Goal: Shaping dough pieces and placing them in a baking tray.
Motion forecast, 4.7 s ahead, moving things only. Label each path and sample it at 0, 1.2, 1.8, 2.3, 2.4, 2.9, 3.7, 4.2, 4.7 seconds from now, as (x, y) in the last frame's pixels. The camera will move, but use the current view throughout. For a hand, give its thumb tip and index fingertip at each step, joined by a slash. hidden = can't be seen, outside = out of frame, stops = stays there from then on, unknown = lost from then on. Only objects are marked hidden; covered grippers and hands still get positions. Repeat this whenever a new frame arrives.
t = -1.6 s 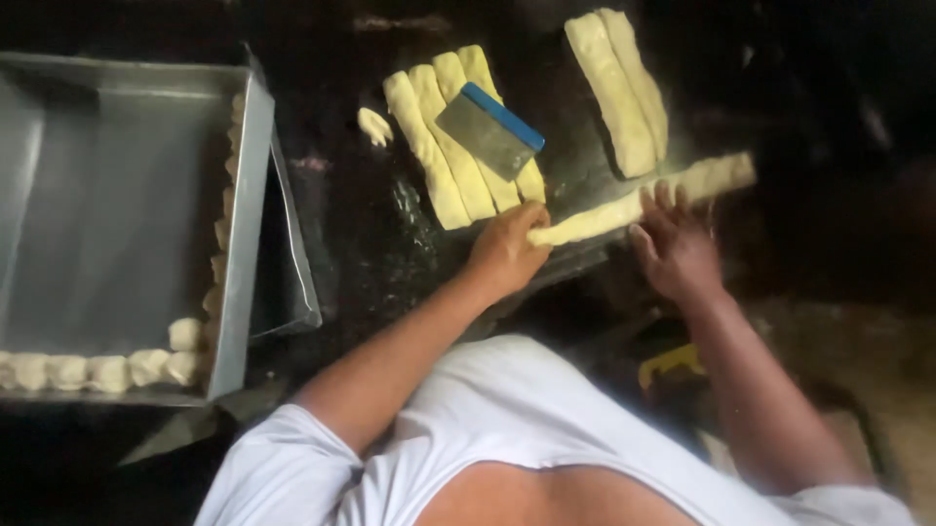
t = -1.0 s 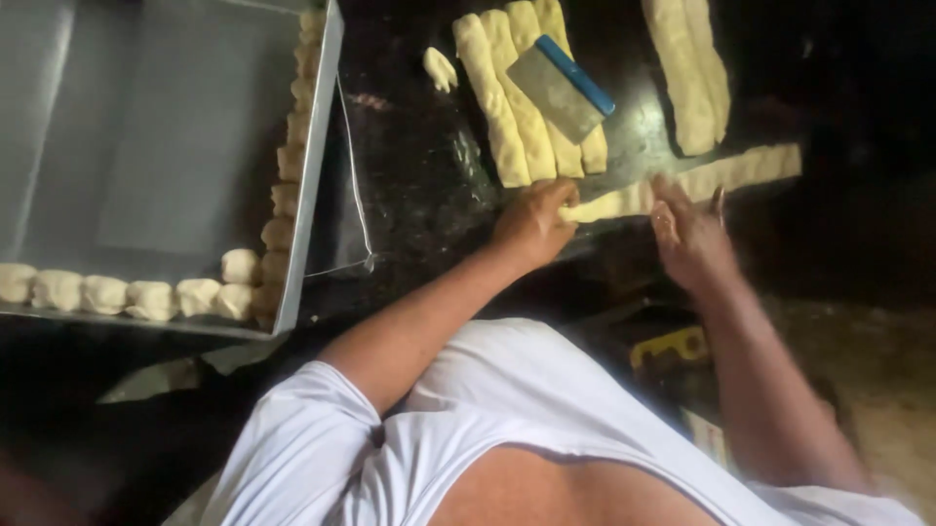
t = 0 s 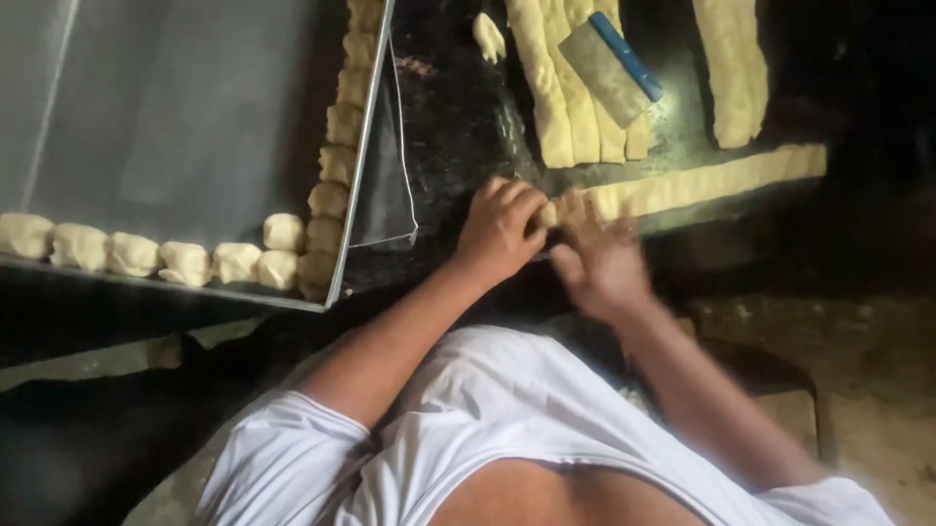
dough scraper with blue handle: (610, 70) (612, 163) (645, 190) (731, 165) (786, 168) (922, 127) (563, 100) stops
long flattened dough strip: (684, 187) (653, 192) (653, 192) hidden hidden hidden hidden hidden hidden
small dough scrap: (488, 37) (488, 37) (488, 37) (488, 37) (488, 37) (488, 37) (488, 37) (439, 57) (442, 118)
small dough piece: hidden hidden (514, 223) (514, 223) (514, 223) (514, 223) (514, 212) (433, 214) (472, 140)
left hand: (543, 231)/(544, 203) (503, 233)/(490, 230) (491, 230)/(482, 216) (500, 216)/(493, 202) (500, 216)/(495, 200) (507, 219)/(503, 209) (473, 223)/(470, 220) (434, 234)/(428, 222) (468, 154)/(454, 139)
right hand: (557, 251)/(565, 199) (618, 155)/(630, 103) (651, 190)/(661, 172) (728, 163)/(739, 155) (780, 159)/(775, 154) (899, 118)/(929, 103) (520, 225)/(512, 215) (453, 87)/(448, 35) (484, 206)/(474, 190)

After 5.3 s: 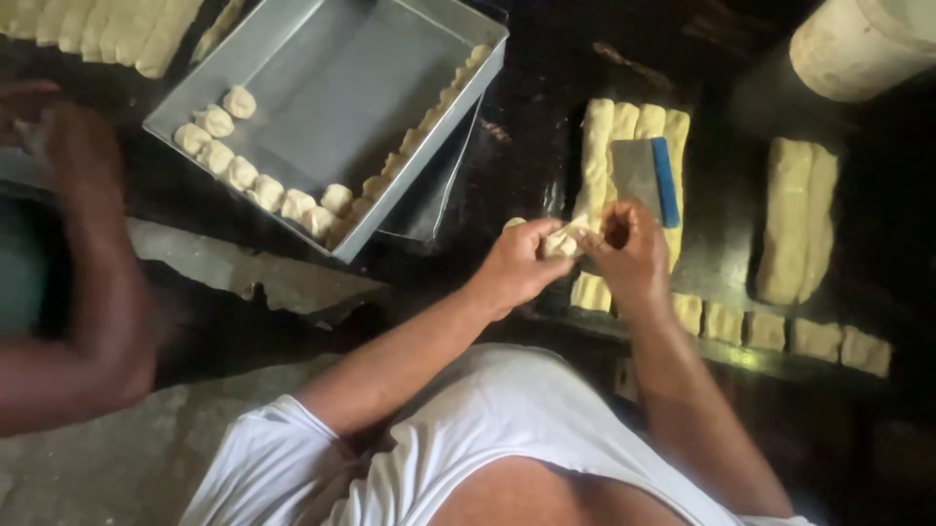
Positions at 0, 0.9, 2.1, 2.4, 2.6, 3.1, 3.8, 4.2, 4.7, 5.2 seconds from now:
small dough piece: (565, 240) (569, 264) (550, 276) (556, 280) (564, 282) (325, 192) (380, 194) (364, 193) (332, 191) (332, 191)
small dough piece: (591, 292) (591, 292) (591, 292) (591, 292) (591, 292) (591, 292) (591, 292) (591, 292) (502, 231) (526, 199)
left hand: (567, 262)/(573, 244) (573, 280)/(552, 279) (545, 260)/(534, 198) (460, 230)/(459, 193) (364, 223)/(357, 192) (338, 188)/(326, 177) (402, 189)/(404, 182) (393, 170)/(390, 148) (504, 244)/(505, 234) (523, 201)/(513, 200)
right hand: (583, 226)/(605, 224) (578, 259)/(574, 238) (574, 280)/(573, 263) (575, 271)/(573, 255) (588, 282)/(590, 266) (394, 161)/(384, 156) (600, 249)/(594, 240) (635, 285)/(633, 279) (525, 255)/(535, 236) (536, 240)/(529, 226)

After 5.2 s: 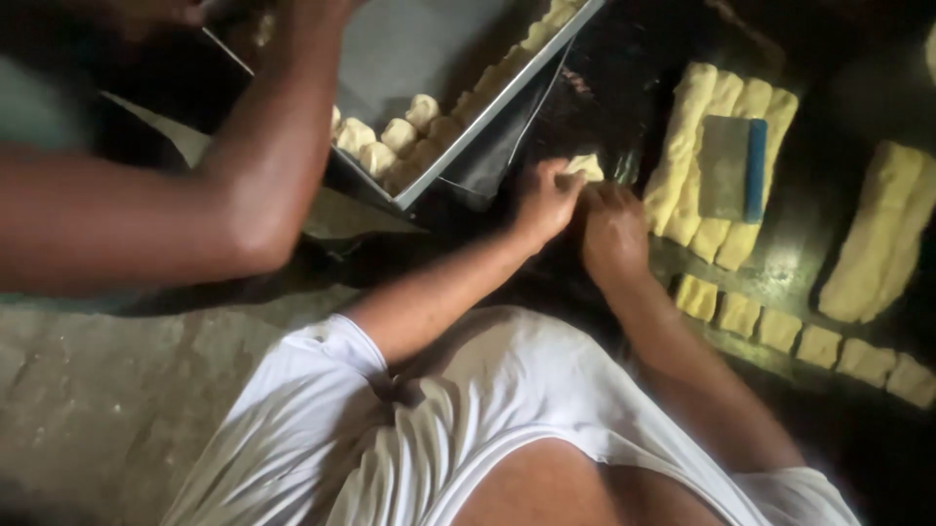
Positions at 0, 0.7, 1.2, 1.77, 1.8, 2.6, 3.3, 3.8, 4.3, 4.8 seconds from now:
small dough piece: (582, 169) (607, 212) (608, 227) (620, 229) (618, 221) (600, 251) (513, 88) (477, 109) (419, 126) (445, 104)
small dough piece: (696, 298) hidden hidden hidden hidden hidden hidden hidden hidden (616, 293)
left hand: (581, 171)/(569, 167) (612, 232)/(604, 231) (599, 217)/(604, 206) (614, 242)/(627, 212) (614, 238)/(627, 215) (574, 213)/(583, 141) (435, 87)/(436, 54) (481, 102)/(485, 96) (456, 84)/(449, 84) (586, 283)/(585, 246)
right hand: (590, 214)/(586, 198) (617, 214)/(625, 201) (618, 247)/(615, 229) (628, 231)/(640, 221) (629, 233)/(638, 223) (619, 236)/(613, 238) (532, 91)/(541, 81) (592, 196)/(589, 181) (742, 267)/(736, 264) (634, 305)/(631, 300)

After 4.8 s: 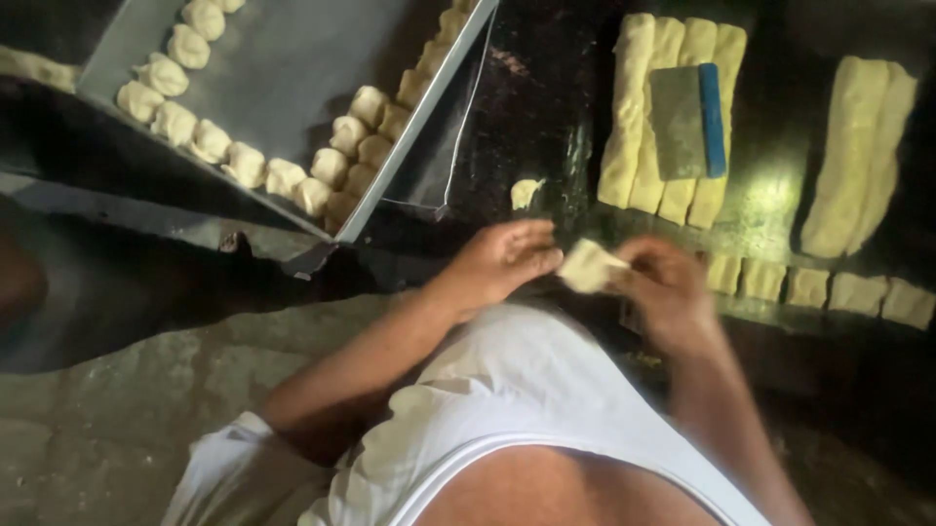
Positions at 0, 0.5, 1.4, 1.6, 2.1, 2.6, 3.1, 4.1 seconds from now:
small dough scrap: (525, 191) (494, 271) hidden hidden hidden hidden hidden hidden
small dough piece: (589, 267) (491, 191) (571, 230) (574, 218) (558, 217) (554, 235) (569, 242) (419, 78)
left hand: (556, 263)/(551, 223) (485, 197)/(474, 156) (547, 230)/(555, 219) (567, 244)/(546, 243) (554, 232)/(566, 203) (551, 238)/(531, 172) (372, 155)/(365, 115) (416, 62)/(414, 55)
right hand: (614, 274)/(612, 268) (531, 259)/(525, 246) (586, 225)/(581, 212) (594, 223)/(590, 204) (566, 258)/(579, 237) (569, 240)/(564, 222) (585, 235)/(582, 218) (595, 159)/(588, 158)

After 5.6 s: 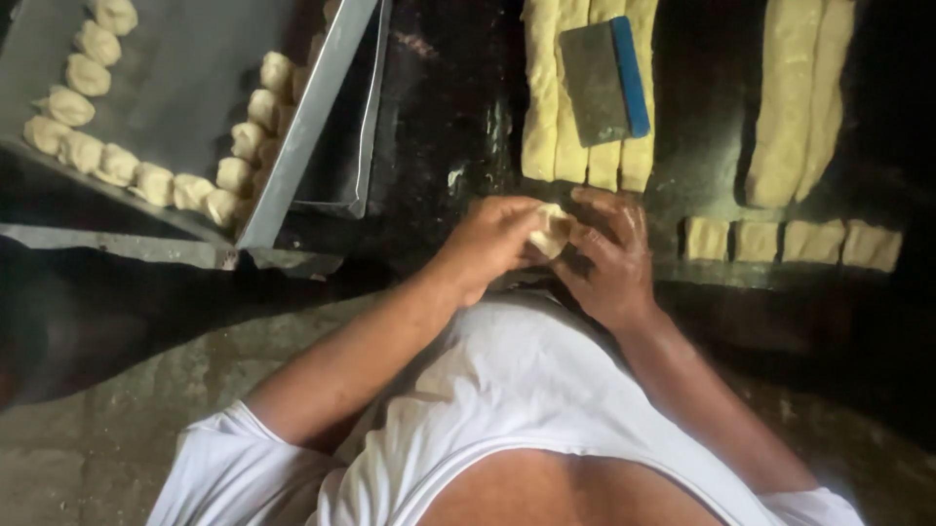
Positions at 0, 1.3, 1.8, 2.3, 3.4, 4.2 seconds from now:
small dough piece: (550, 231) (434, 198) (505, 199) (521, 204) (481, 219) (317, 48)
left hand: (533, 213)/(552, 213) (443, 212)/(446, 184) (500, 211)/(502, 188) (522, 212)/(529, 190) (488, 192)/(448, 113) (248, 105)/(225, 73)
right hand: (542, 262)/(556, 224) (766, 203)/(768, 184) (838, 185)/(829, 171) (713, 253)/(682, 224) (524, 206)/(522, 193) (382, 1)/(403, 5)

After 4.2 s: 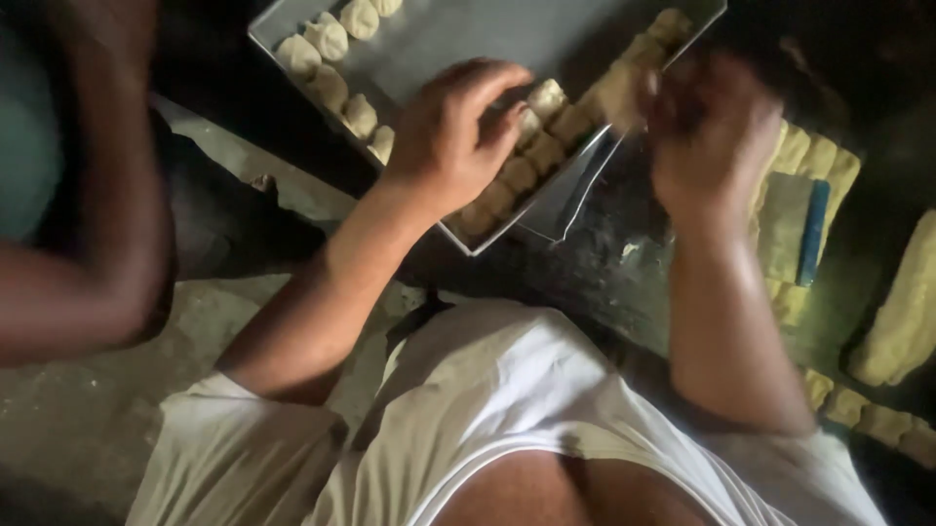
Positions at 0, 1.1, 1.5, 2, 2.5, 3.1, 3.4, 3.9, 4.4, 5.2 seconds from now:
small dough piece: (622, 96) hidden hidden hidden hidden (570, 68) stops
small dough piece: (816, 389) (816, 389) (816, 389) (697, 330) (671, 286) (674, 299) (669, 270) (680, 283) (670, 278) (637, 275)
left hand: (518, 106)/(522, 75) (553, 48)/(555, 49) (650, 92)/(650, 87) (674, 321)/(677, 316) (639, 292)/(655, 276) (665, 325)/(681, 302) (651, 275)/(668, 270) (690, 304)/(686, 289) (662, 288)/(680, 277) (637, 271)/(652, 210)
right hand: (652, 77)/(665, 87) (773, 323)/(770, 310) (834, 378)/(846, 361) (730, 351)/(734, 340) (886, 355)/(887, 348) (682, 293)/(704, 278) (659, 292)/(684, 270) (697, 271)/(697, 252) (686, 296)/(687, 294) (655, 275)/(653, 263)

